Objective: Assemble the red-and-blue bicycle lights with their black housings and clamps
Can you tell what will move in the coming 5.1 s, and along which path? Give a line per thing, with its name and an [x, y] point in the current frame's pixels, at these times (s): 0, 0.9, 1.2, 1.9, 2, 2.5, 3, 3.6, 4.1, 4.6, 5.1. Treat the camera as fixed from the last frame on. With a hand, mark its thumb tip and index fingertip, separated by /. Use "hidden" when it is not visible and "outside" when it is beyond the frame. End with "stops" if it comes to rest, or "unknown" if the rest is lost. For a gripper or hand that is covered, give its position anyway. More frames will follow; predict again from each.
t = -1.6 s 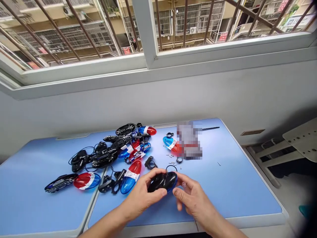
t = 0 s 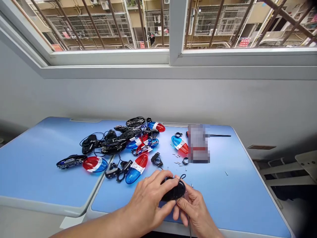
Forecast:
red-and-blue bicycle light with black oval housing: [171, 189] [169, 185] [167, 187] [167, 182] [167, 182] [162, 179] [163, 180] [164, 184] [166, 184] stops
small screwdriver with red and clear handle: [188, 215] [188, 203] [187, 205] [190, 190] [188, 188] [199, 180] [198, 176] [200, 187] [215, 195] [209, 177] [220, 180]
left hand: [170, 197]/[180, 184] [163, 200]/[167, 172] [160, 200]/[164, 176] [158, 197]/[163, 172] [157, 197]/[163, 173] [158, 191]/[162, 171] [159, 192]/[162, 170] [159, 192]/[165, 177] [160, 191]/[168, 175] [165, 193]/[169, 180] [166, 193]/[168, 179]
right hand: [175, 195]/[169, 179] [181, 178]/[180, 190] [180, 178]/[178, 192] [177, 183]/[179, 175] [175, 185]/[178, 173] [168, 185]/[167, 169] [167, 184]/[164, 171] [189, 187]/[185, 177] [179, 190]/[177, 180] [193, 177]/[190, 172] [189, 170]/[187, 171]

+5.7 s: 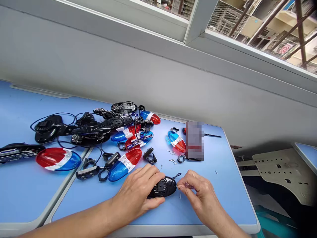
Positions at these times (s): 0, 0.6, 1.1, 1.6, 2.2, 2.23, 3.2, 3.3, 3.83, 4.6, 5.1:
small screwdriver with red and clear handle: hidden hidden hidden hidden [210, 181] [210, 181] [184, 184] [186, 184] [213, 190] [196, 186] [196, 186]
right hand: [181, 183]/[178, 190] [200, 178]/[196, 173] [180, 189]/[173, 188] [180, 182]/[173, 184] [182, 183]/[177, 187] [182, 183]/[177, 188] [180, 182]/[177, 186] [180, 183]/[177, 186] [218, 185]/[204, 174] [203, 186]/[194, 181] [200, 187]/[195, 185]

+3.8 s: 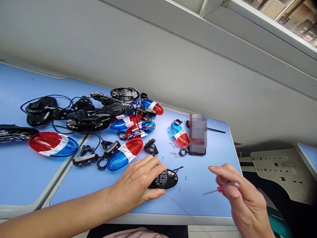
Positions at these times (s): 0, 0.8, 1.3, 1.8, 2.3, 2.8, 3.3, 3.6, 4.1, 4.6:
small screwdriver with red and clear handle: [221, 189] [202, 183] [203, 184] [201, 183] [195, 185] [190, 184] [190, 184] [192, 180] [193, 178] [192, 185]
right hand: [228, 185]/[212, 171] [211, 184]/[201, 178] [206, 185]/[202, 182] [204, 184]/[200, 181] [213, 194]/[195, 189] [210, 184]/[199, 187] [194, 179]/[207, 184] [203, 182]/[202, 186] [198, 179]/[205, 183] [196, 189]/[200, 189]

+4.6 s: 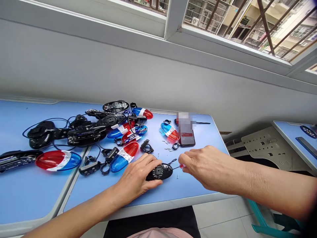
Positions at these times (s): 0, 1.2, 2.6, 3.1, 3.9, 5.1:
red-and-blue bicycle light with black oval housing: [159, 173] [157, 170] [150, 170] [150, 170] [155, 169] [155, 169]
small screwdriver with red and clear handle: [182, 166] [210, 158] hidden hidden [155, 171] [156, 174]
small silver screw: hidden [179, 152] [139, 169] [143, 169] hidden hidden
left hand: [158, 179]/[162, 164] [145, 177]/[155, 159] [145, 176]/[146, 156] [147, 176]/[147, 157] [150, 178]/[148, 157] [149, 176]/[148, 158]
right hand: [185, 168]/[189, 167] [183, 151]/[183, 155] [142, 166]/[142, 173] [147, 166]/[145, 168] [159, 169]/[157, 172] [158, 172]/[155, 176]

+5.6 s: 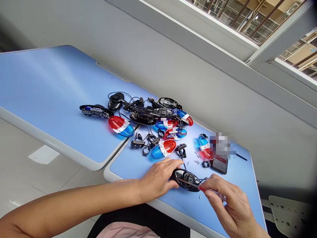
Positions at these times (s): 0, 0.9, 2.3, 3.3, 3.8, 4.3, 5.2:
small screwdriver with red and clear handle: [203, 188] [203, 188] [198, 180] [195, 183] [194, 176] [196, 173] [196, 172]
right hand: [208, 190]/[203, 192] [209, 190]/[204, 192] [200, 184]/[198, 185] [205, 178]/[206, 186] [206, 179]/[205, 185] [211, 175]/[210, 182] [200, 175]/[207, 178]

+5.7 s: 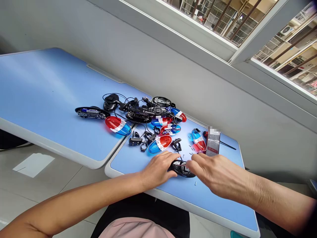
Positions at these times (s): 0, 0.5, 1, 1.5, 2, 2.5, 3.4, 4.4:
red-and-blue bicycle light with black oval housing: [182, 169] [183, 169] [183, 168] [183, 170] [180, 170] [184, 169] [178, 172] [173, 177]
small screwdriver with red and clear handle: [186, 163] [188, 162] [189, 160] [187, 160] [199, 165] [214, 170] [252, 211] hidden
left hand: [175, 173]/[181, 159] [175, 174]/[180, 158] [175, 174]/[180, 158] [175, 173]/[181, 161] [177, 174]/[179, 164] [177, 173]/[181, 159] [180, 172]/[178, 170] [165, 182]/[178, 168]
right hand: [191, 168]/[194, 168] [190, 162]/[198, 164] [191, 162]/[198, 163] [188, 162]/[195, 163] [193, 164]/[193, 164] [218, 166]/[221, 176] [267, 214]/[257, 225] [183, 148]/[184, 143]

